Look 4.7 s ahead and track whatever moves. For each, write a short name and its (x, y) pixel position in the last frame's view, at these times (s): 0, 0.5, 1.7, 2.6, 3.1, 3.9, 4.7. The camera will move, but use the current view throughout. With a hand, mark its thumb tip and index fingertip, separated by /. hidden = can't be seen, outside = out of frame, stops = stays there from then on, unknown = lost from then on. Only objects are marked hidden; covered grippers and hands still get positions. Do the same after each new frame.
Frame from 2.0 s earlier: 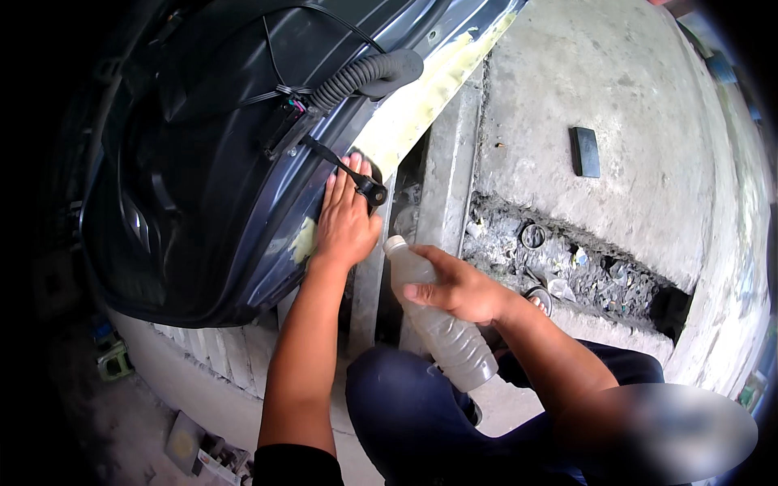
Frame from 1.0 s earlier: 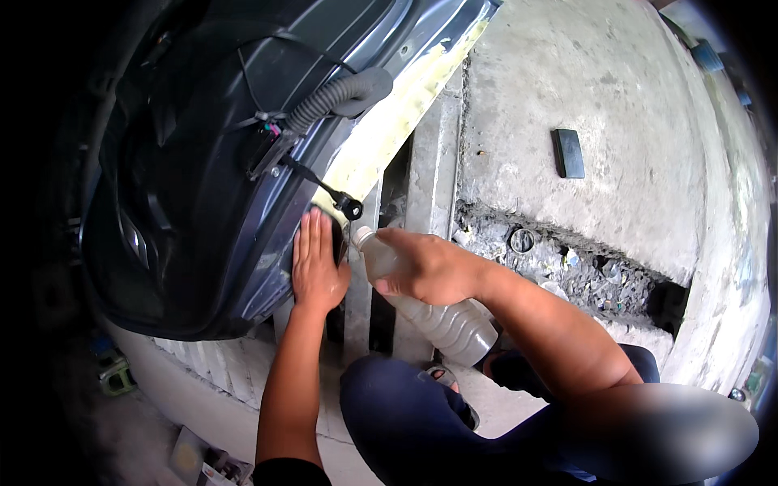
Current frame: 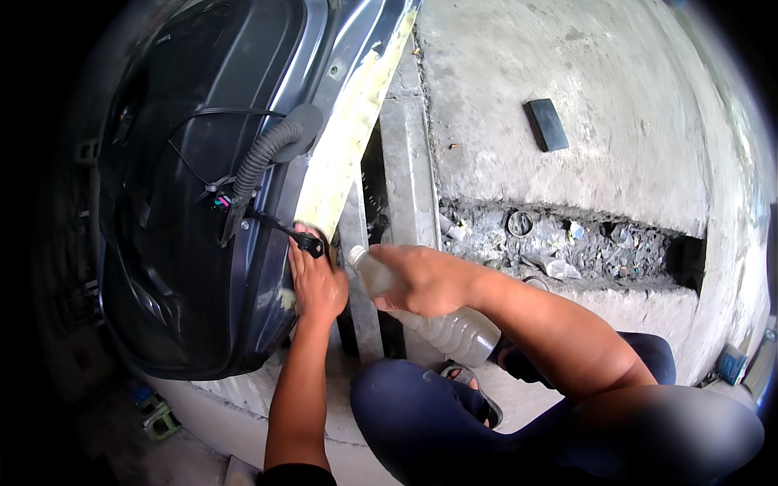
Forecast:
sanding block wrapped in sandpaper: (320, 253) (329, 228) (339, 242) (338, 227) (346, 198) (339, 185) (338, 170)
left hand: (335, 254)/(313, 218) (341, 242)/(321, 202) (357, 248)/(331, 210) (348, 237)/(326, 200) (358, 222)/(335, 179) (364, 196)/(339, 156) (361, 178)/(332, 139)
right hand: (381, 298)/(380, 248) (378, 297)/(379, 244) (398, 296)/(400, 243) (377, 307)/(377, 246) (370, 308)/(370, 251) (374, 296)/(377, 238) (381, 286)/(387, 229)

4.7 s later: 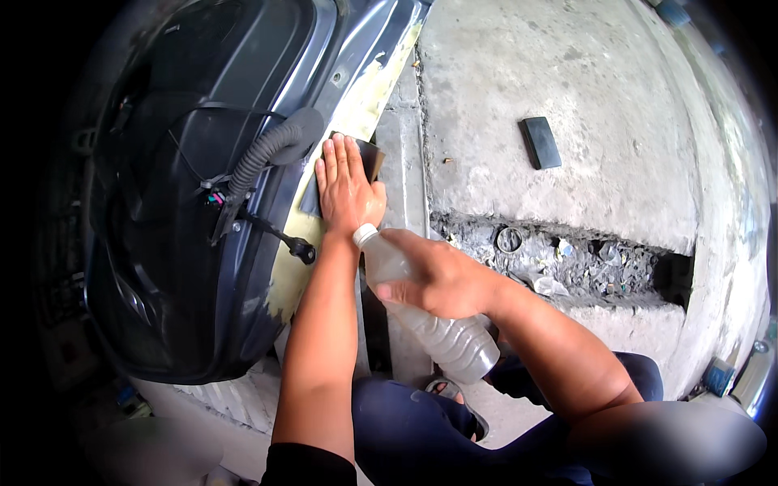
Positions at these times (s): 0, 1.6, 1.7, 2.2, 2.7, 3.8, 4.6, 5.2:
clear plastic water bottle: (425, 309) (453, 289) (451, 289) (435, 291) (454, 291) (456, 294) (452, 300) (458, 302)
sanding block wrapped in sandpaper: (346, 176) (351, 190) (353, 200) (349, 170) (353, 192) (351, 169) (343, 164) (342, 201)
left hand: (368, 186)/(343, 144) (377, 197)/(350, 153) (374, 209)/(349, 166) (376, 178)/(348, 139) (383, 196)/(355, 154) (379, 175)/(352, 135) (370, 172)/(344, 133) (371, 204)/(343, 163)
right hand: (385, 292)/(393, 237) (407, 269)/(415, 219) (408, 264)/(415, 217) (394, 266)/(402, 217) (412, 268)/(417, 220) (412, 271)/(416, 220) (409, 278)/(412, 224) (417, 283)/(420, 229)

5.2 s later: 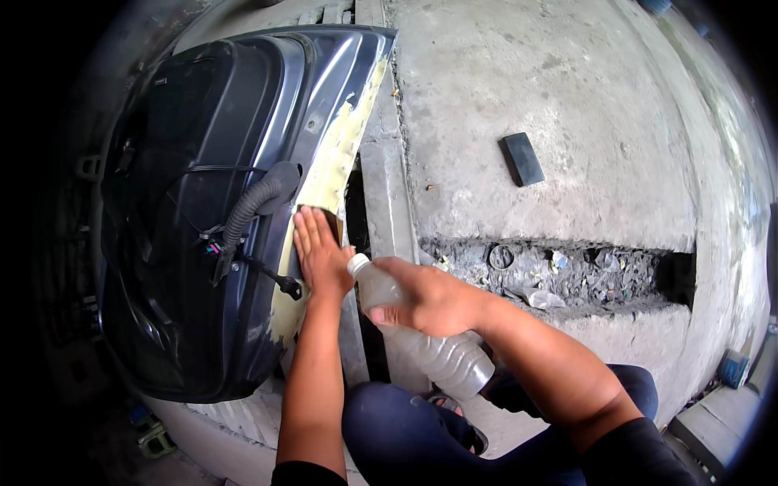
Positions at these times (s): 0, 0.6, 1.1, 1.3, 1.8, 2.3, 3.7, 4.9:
clear plastic water bottle: (419, 330) (419, 327) (431, 320) (450, 320) (564, 331) (599, 324) (580, 323) (568, 318)
sanding block wrapped in sandpaper: (319, 239) (339, 203) (344, 202) (350, 217) (353, 176) (355, 189) (352, 168) (368, 119)
left hand: (346, 240)/(316, 204) (364, 208)/(336, 173) (372, 206)/(339, 173) (376, 214)/(344, 181) (378, 174)/(344, 146) (377, 179)/(345, 156) (371, 173)/(360, 134) (381, 136)/(371, 96)
right hand: (376, 318)/(382, 265) (375, 310)/(385, 259) (388, 299)/(400, 252) (409, 299)/(422, 248) (542, 325)/(558, 245) (586, 326)/(598, 243) (557, 321)/(568, 244) (547, 323)/(559, 248)

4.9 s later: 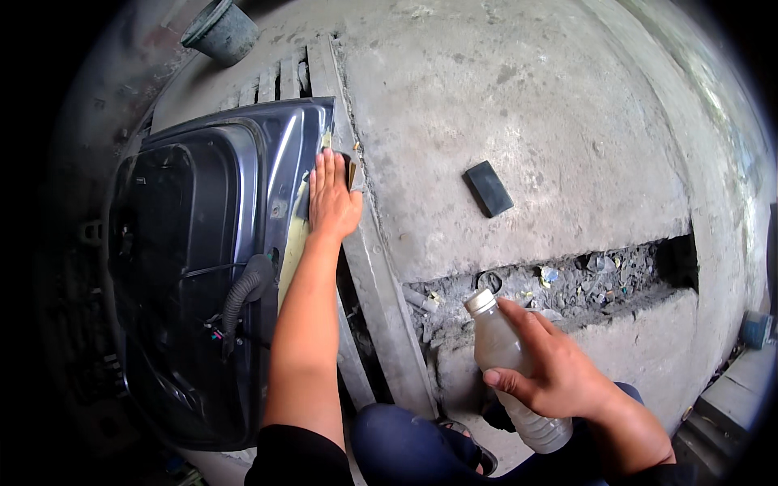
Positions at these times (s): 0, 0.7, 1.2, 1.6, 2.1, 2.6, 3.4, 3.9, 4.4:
clear plastic water bottle: (517, 372) (522, 378) (521, 378) (524, 374) (502, 392) (486, 400) (460, 424) (458, 428) (454, 423)
sanding block wrapped in sandpaper: (334, 186) (322, 191) (333, 168) (331, 217) (324, 243) (328, 322) (321, 341) (317, 362) (324, 316)
left hand: (349, 201)/(333, 163) (342, 194)/(318, 161) (357, 173)/(331, 143) (351, 216)/(323, 184) (346, 240)/(316, 213) (345, 324)/(315, 295) (341, 344)/(316, 316) (325, 375)/(301, 351) (345, 328)/(309, 302)
right hand: (493, 380)/(509, 303) (495, 385)/(512, 308) (499, 383)/(515, 310) (500, 382)/(518, 306) (477, 400)/(491, 325) (464, 407)/(473, 334) (441, 430)/(445, 363) (441, 435)/(440, 370) (434, 434)/(439, 368)

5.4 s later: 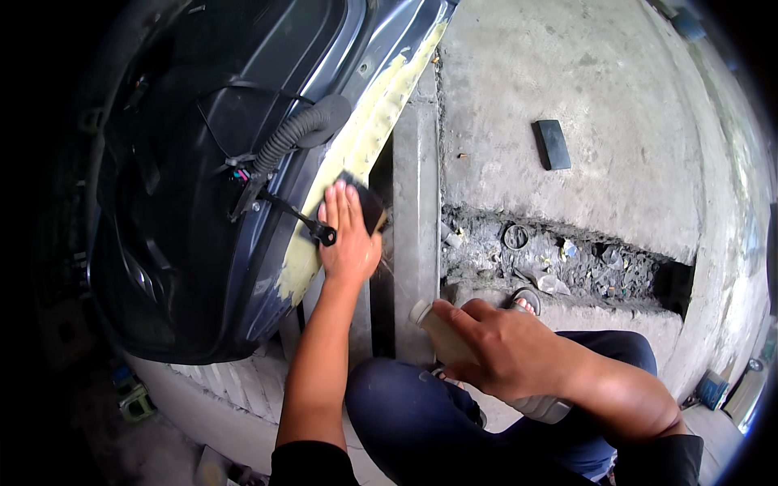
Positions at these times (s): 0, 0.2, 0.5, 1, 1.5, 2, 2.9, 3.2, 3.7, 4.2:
clear plastic water bottle: (486, 364) (493, 360) (490, 365) (487, 370) (486, 364) (480, 367) (494, 366) (498, 363) stops
sanding block wrapped in sandpaper: (354, 211) (347, 229) (341, 236) (338, 246) (338, 239) (349, 208) (355, 202) (355, 212) (355, 217) (345, 239)
left hand: (374, 233)/(348, 189) (371, 244)/(342, 202) (368, 251)/(345, 209) (361, 256)/(337, 213) (359, 252)/(335, 211) (369, 227)/(346, 184) (377, 218)/(351, 174) (378, 227)/(356, 181) (378, 229)/(355, 183) (372, 253)/(347, 210)
right hand: (457, 374)/(448, 306) (461, 369)/(455, 301) (461, 372)/(459, 304) (455, 376)/(455, 309) (453, 375)/(453, 305) (453, 375)/(450, 306) (463, 376)/(460, 305) (465, 372)/(463, 302) (471, 370)/(471, 298) (470, 374)/(472, 303)

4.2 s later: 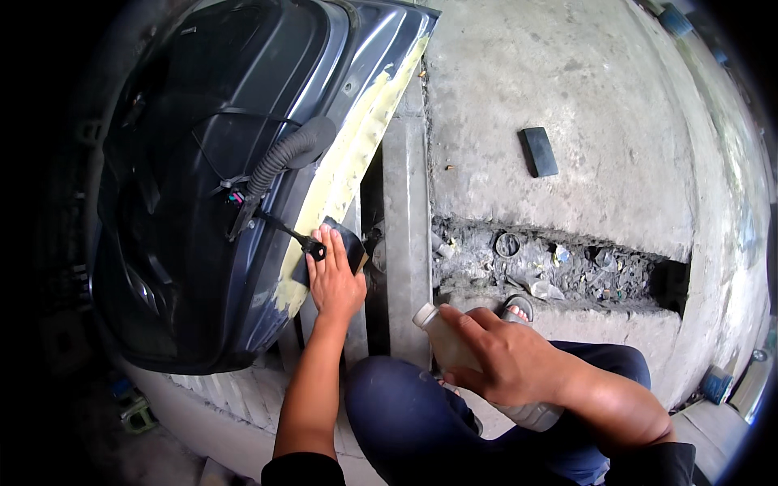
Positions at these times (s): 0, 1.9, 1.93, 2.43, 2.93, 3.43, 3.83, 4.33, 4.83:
clear plastic water bottle: (484, 368) (450, 389) (450, 388) (460, 379) (452, 381) (428, 387) (430, 388) (425, 388) (431, 376)
sanding block wrapped in sandpaper: (333, 254) (341, 226) (343, 224) (344, 225) (330, 270) (325, 275) (317, 273) (314, 263) (324, 234)
left hand: (359, 266)/(333, 226) (362, 253)/(338, 214) (364, 246)/(340, 207) (367, 243)/(347, 200) (351, 278)/(330, 238) (348, 287)/(326, 249) (340, 273)/(310, 240) (336, 270)/(304, 234) (350, 239)/(316, 204)
right hand: (452, 378)/(451, 311) (424, 397)/(417, 330) (422, 398)/(415, 331) (434, 386)/(426, 317) (425, 388)/(414, 324) (404, 395)/(390, 331) (404, 400)/(389, 337) (400, 397)/(385, 336) (407, 382)/(391, 323)

